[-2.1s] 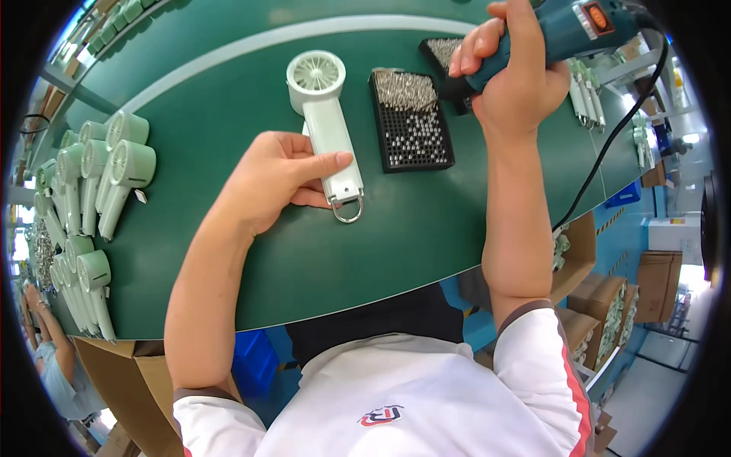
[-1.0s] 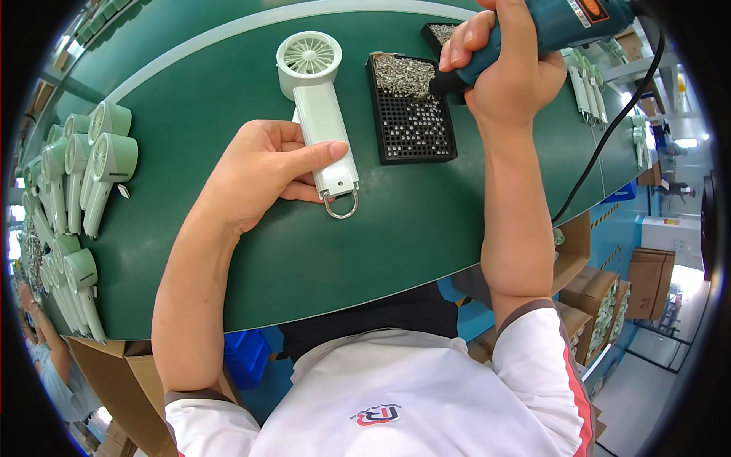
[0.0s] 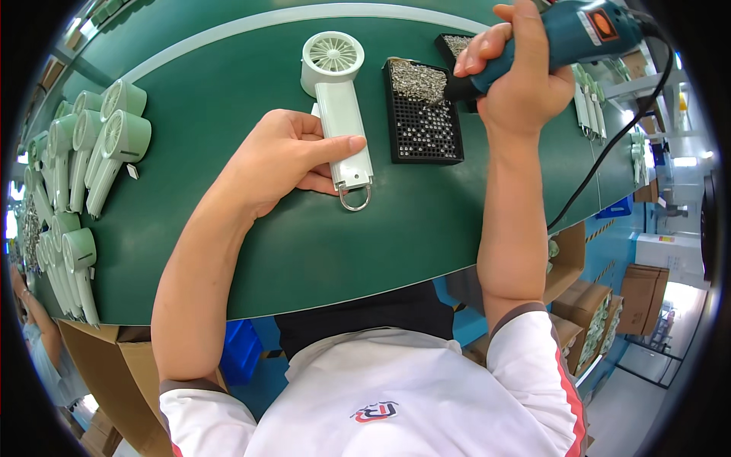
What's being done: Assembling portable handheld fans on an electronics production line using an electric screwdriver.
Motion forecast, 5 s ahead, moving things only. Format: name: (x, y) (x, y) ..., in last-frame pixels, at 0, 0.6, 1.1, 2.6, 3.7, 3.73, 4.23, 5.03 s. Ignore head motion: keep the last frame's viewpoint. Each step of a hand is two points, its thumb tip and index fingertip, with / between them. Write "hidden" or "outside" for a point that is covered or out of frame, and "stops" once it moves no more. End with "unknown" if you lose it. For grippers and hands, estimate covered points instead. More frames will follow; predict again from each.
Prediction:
pale green handheld fan: (339, 114) (343, 114) (344, 116) (344, 101) (349, 155) (349, 162) (366, 202) (373, 206)
teal corded electric screwdriver: (539, 50) (511, 96) (498, 90) (549, 123) (542, 151) stops
left hand: (363, 141)/(349, 149) (364, 140)/(353, 149) (366, 142)/(351, 153) (378, 136)/(353, 141) (291, 122)/(287, 113) (275, 127)/(286, 85) (326, 183)/(358, 117) (335, 183)/(344, 129)
right hand: outside/(501, 6) (566, 30)/outside (527, 33)/(455, 21) (538, 141)/(553, 137) (398, 195)/(362, 203) (403, 204)/(362, 215) (386, 266)/(405, 279) (375, 170)/(321, 120)

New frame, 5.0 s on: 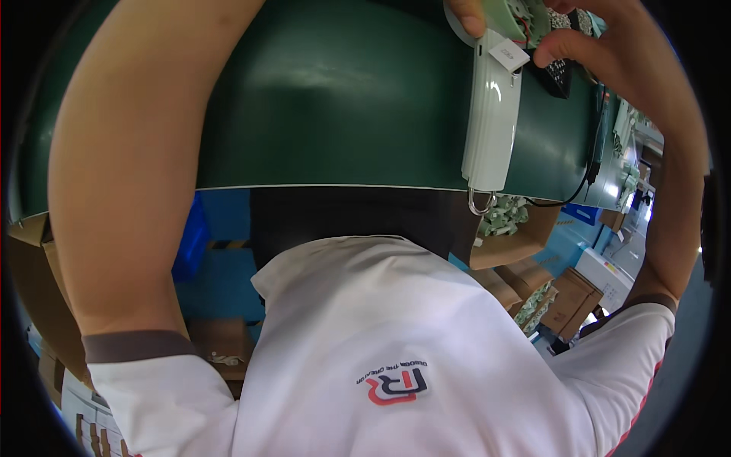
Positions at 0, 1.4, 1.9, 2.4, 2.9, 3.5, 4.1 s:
pale green handheld fan: (498, 82) (487, 78) (469, 76) (455, 66) (457, 69) (471, 78) (494, 94)
teal corded electric screwdriver: (598, 135) (598, 135) (598, 135) (587, 123) (580, 125) (587, 130) (688, 135)
left hand: (474, 31)/outside (446, 14)/outside (439, 25)/outside (430, 27)/outside (432, 23)/outside (441, 31)/outside (468, 49)/(522, 19)
right hand: (529, 48)/outside (528, 49)/outside (623, 143)/(619, 127) (571, 120)/(588, 118) (572, 114)/(598, 123) (591, 123)/(591, 145) unknown

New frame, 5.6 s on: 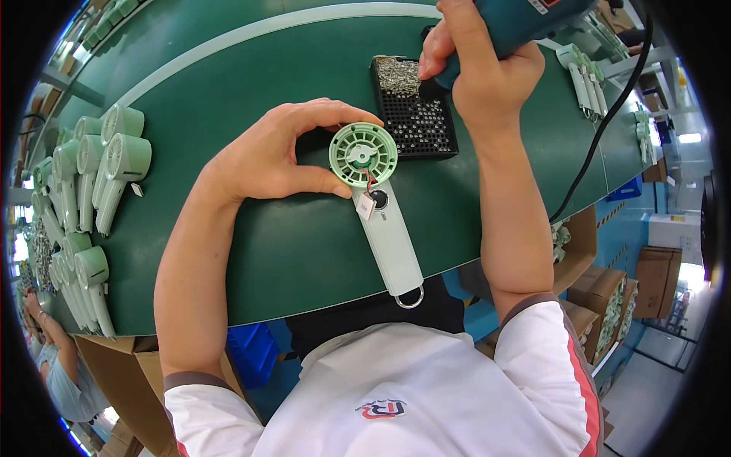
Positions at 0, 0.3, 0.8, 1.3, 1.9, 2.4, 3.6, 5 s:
teal corded electric screwdriver: (499, 31) (509, 33) (533, 52) (470, 53) (471, 54) (472, 49) (522, 68) (484, 69)
left hand: (350, 195)/(379, 126) (351, 195)/(380, 127) (354, 195)/(383, 123) (354, 189)/(380, 121) (352, 192)/(377, 121) (352, 192)/(378, 121) (358, 158)/(366, 142) (340, 195)/(372, 125)
right hand: outside/(441, 14) outside/(461, 7) outside outside outside outside (590, 22)/(531, 4) outside

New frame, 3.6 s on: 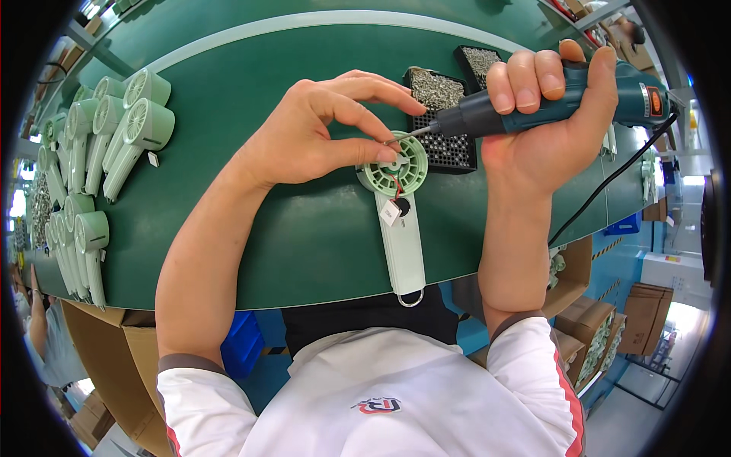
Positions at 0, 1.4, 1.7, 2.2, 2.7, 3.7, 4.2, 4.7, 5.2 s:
teal corded electric screwdriver: (548, 99) (522, 98) (513, 93) (514, 90) (525, 90) (573, 120) (582, 124) (586, 127) (578, 118)
left hand: (385, 160)/(396, 146) (361, 193)/(400, 131) (363, 194)/(395, 130) (368, 195)/(396, 132) (369, 195)/(395, 133) (372, 195)/(410, 129) (383, 167)/(387, 154) (389, 168)/(392, 155) (374, 198)/(421, 126)
right hand: (612, 67)/(565, 44) (541, 3)/(481, 16) outside/(459, 14) (497, 13)/(435, 28) (495, 25)/(436, 33) (635, 99)/(573, 41) (641, 100)/(584, 35) (637, 98)/(579, 35) (629, 93)/(566, 33)

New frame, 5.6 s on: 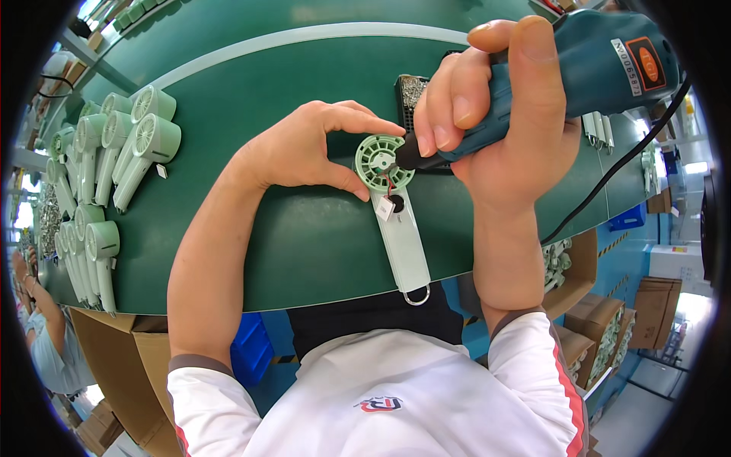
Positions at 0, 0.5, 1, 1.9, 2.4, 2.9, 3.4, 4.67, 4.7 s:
teal corded electric screwdriver: (525, 95) (503, 93) (453, 87) (564, 66) (526, 76) (524, 77) (516, 74) (498, 67) (496, 67)
left hand: (362, 198)/(403, 137) (360, 197)/(395, 138) (363, 197)/(379, 148) (369, 193)/(399, 137) (363, 190)/(394, 134) (365, 192)/(393, 136) (367, 192)/(397, 137) (370, 189)/(391, 133) (369, 189)/(389, 134)
right hand: (564, 40)/(497, 13) (444, 55)/(423, 65) (362, 85)/(360, 93) (550, 29)/(521, 25) (504, 26)/(486, 45) (498, 30)/(482, 49) (486, 33)/(475, 49) outside/(437, 14) outside/(431, 18)

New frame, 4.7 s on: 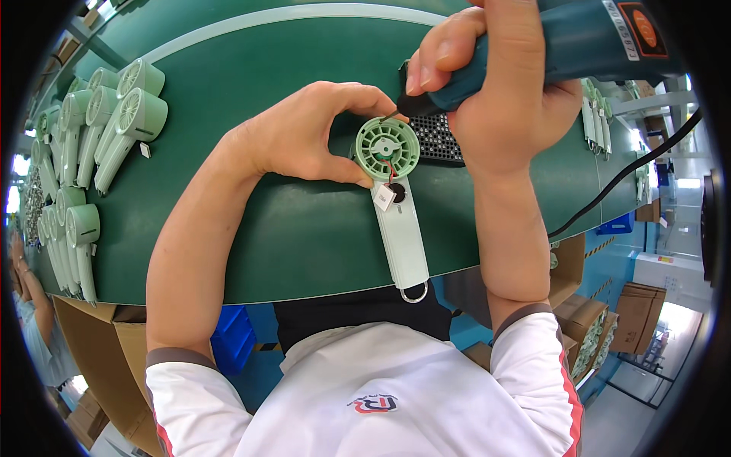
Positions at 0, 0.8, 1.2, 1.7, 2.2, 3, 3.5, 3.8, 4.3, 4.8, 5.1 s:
teal corded electric screwdriver: (525, 59) (432, 36) (545, 68) (509, 68) (492, 63) (540, 64) (569, 95) (553, 82) (532, 74) (516, 84) (497, 60)
right hand: outside outside/(364, 19) (534, 10)/(505, 19) (491, 7)/(470, 37) (447, 13)/(439, 49) (509, 6)/(487, 22) (619, 50)/(549, 16) (629, 60)/(610, 72) (610, 78)/(570, 79) (471, 36)/(449, 59) (408, 48)/(414, 75)

